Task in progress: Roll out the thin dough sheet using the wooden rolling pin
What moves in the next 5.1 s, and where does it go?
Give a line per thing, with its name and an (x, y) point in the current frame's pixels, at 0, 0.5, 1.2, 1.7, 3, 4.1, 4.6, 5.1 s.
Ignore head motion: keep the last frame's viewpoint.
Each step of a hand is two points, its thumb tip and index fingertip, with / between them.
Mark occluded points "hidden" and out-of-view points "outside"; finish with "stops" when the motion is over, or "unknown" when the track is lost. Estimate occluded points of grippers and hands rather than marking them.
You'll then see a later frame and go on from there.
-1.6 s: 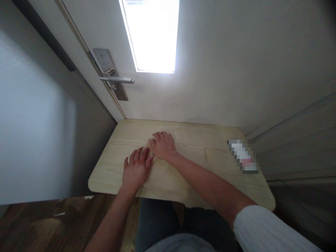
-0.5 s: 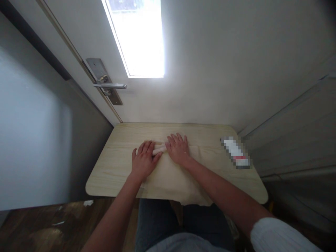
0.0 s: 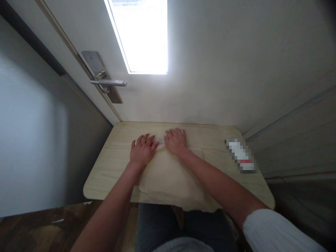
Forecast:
wooden rolling pin: (160, 146) (160, 153) (153, 178) (147, 173) (148, 174) (164, 162) (168, 149) (181, 170)
wooden cutting board: (166, 165) (166, 165) (166, 165) (166, 165) (166, 165) (169, 165) (173, 157) (174, 156)
left hand: (157, 143)/(155, 137) (160, 157)/(157, 148) (151, 189)/(147, 181) (144, 186)/(141, 177) (147, 191)/(143, 187) (160, 175)/(155, 172) (164, 158)/(160, 156) (176, 178)/(173, 172)
right hand: (166, 136)/(166, 133) (168, 146)/(167, 142) (155, 161)/(155, 150) (146, 155)/(144, 145) (158, 150)/(158, 148) (173, 165)/(174, 151) (178, 154)/(181, 144) (193, 159)/(192, 150)

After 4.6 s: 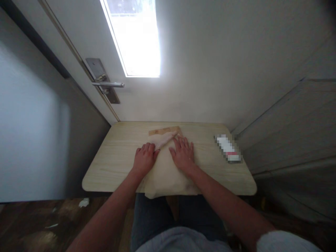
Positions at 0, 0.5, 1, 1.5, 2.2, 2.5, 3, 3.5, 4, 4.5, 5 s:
wooden rolling pin: (162, 144) (173, 162) (176, 160) (174, 156) (172, 150) (172, 152) (171, 156) (171, 153) (172, 151) (172, 148) (173, 154)
left hand: (158, 152)/(154, 150) (168, 168)/(167, 164) (170, 167)/(169, 156) (170, 156)/(167, 145) (168, 143)/(166, 136) (171, 154)/(168, 147) (170, 160)/(168, 154) (170, 148)/(168, 139) (170, 144)/(169, 136) (170, 140)/(167, 132) (171, 148)/(165, 139)
right hand: (172, 149)/(174, 140) (185, 151)/(184, 145) (185, 160)/(185, 150) (181, 152)/(185, 142) (179, 140)/(180, 133) (180, 146)/(182, 138) (176, 142)/(179, 135) (177, 139)/(179, 133) (176, 135)/(179, 131) (176, 131)/(178, 128) (179, 143)/(180, 137)

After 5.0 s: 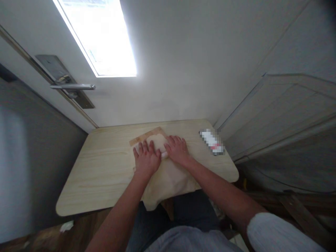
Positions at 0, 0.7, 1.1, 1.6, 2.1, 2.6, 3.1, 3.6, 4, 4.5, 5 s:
wooden rolling pin: (161, 156) (159, 153) (159, 149) (157, 146) (158, 148) (160, 155) (157, 150) (156, 146) (155, 144) (156, 148) (155, 148)
left hand: (158, 150)/(151, 141) (158, 149)/(154, 140) (156, 143)/(152, 136) (154, 139)/(153, 132) (154, 141)/(153, 134) (159, 153)/(154, 144) (154, 143)/(150, 136) (151, 137)/(150, 133) (150, 133)/(149, 134) (151, 140)/(147, 138) (151, 143)/(146, 137)
right hand: (166, 144)/(167, 138) (162, 139)/(163, 134) (160, 136)/(161, 131) (158, 132)/(161, 129) (161, 134)/(162, 130) (165, 144)/(166, 139) (160, 137)/(162, 131) (157, 132)/(160, 129) (157, 128)/(159, 127) (160, 140)/(161, 136) (159, 140)/(162, 133)

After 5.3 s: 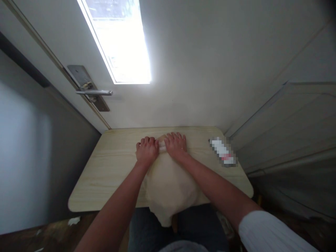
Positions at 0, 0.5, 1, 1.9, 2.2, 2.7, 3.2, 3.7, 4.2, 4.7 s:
wooden rolling pin: (162, 149) (160, 147) (160, 144) (163, 150) (164, 153) (162, 149) (160, 145) stops
left hand: (158, 142)/(155, 141) (156, 137)/(153, 140) (156, 134)/(153, 138) (160, 144)/(157, 140) (162, 152)/(158, 144) (159, 143)/(156, 140) (157, 137)/(154, 140) (157, 134)/(154, 139) (156, 130)/(152, 136) (157, 135)/(154, 137)
right hand: (165, 139)/(167, 135) (164, 135)/(165, 135) (162, 131)/(165, 134) (166, 141)/(169, 140) (168, 148)/(170, 142) (165, 140)/(166, 137) (164, 135)/(165, 134) (161, 132)/(164, 134) (160, 130)/(163, 133) (162, 132)/(165, 134)

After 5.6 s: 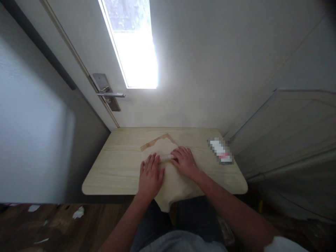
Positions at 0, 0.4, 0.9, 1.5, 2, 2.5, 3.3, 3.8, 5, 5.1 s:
wooden rolling pin: (165, 157) (168, 152) (173, 158) (177, 156) (176, 158) (176, 157) (172, 154) (170, 154) (171, 158) (174, 159)
thin dough sheet: (170, 174) (171, 173) (168, 173) (157, 173) (156, 174) (152, 175) (152, 176) hidden (150, 175) (150, 176)
left hand: (163, 168)/(161, 157) (156, 175)/(149, 165) (155, 167)/(152, 157) (172, 170)/(169, 157) (172, 174)/(170, 159) (169, 177)/(171, 162) (174, 188)/(171, 168) unknown
right hand: (171, 161)/(171, 154) (178, 159)/(178, 155) (182, 165)/(183, 162) (182, 170)/(184, 170) (181, 170)/(182, 171) (182, 169)/(184, 171) (178, 162)/(181, 161) (178, 161)/(179, 159) (181, 165)/(182, 160) (183, 166)/(184, 161)

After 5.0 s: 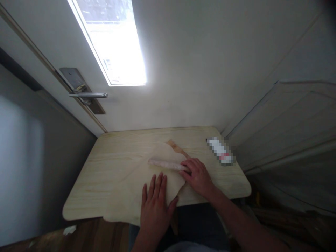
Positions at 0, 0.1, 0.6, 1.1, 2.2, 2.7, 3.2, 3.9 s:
wooden rolling pin: (169, 165) (172, 165) (173, 171) (173, 179) (176, 167) (176, 169) (174, 171) (176, 167)
left hand: (174, 198)/(166, 177) (172, 197)/(166, 177) (170, 194)/(163, 176) (164, 165)/(163, 155) (168, 148)/(168, 141) (171, 150)/(170, 143) (168, 162)/(166, 152) (169, 154)/(169, 146)
right hand: (181, 172)/(181, 166) (183, 173)/(184, 167) (185, 178)/(185, 171) (182, 185)/(184, 178) (185, 172)/(188, 168) (184, 175)/(187, 170) (184, 176)/(184, 169) (185, 172)/(184, 166)

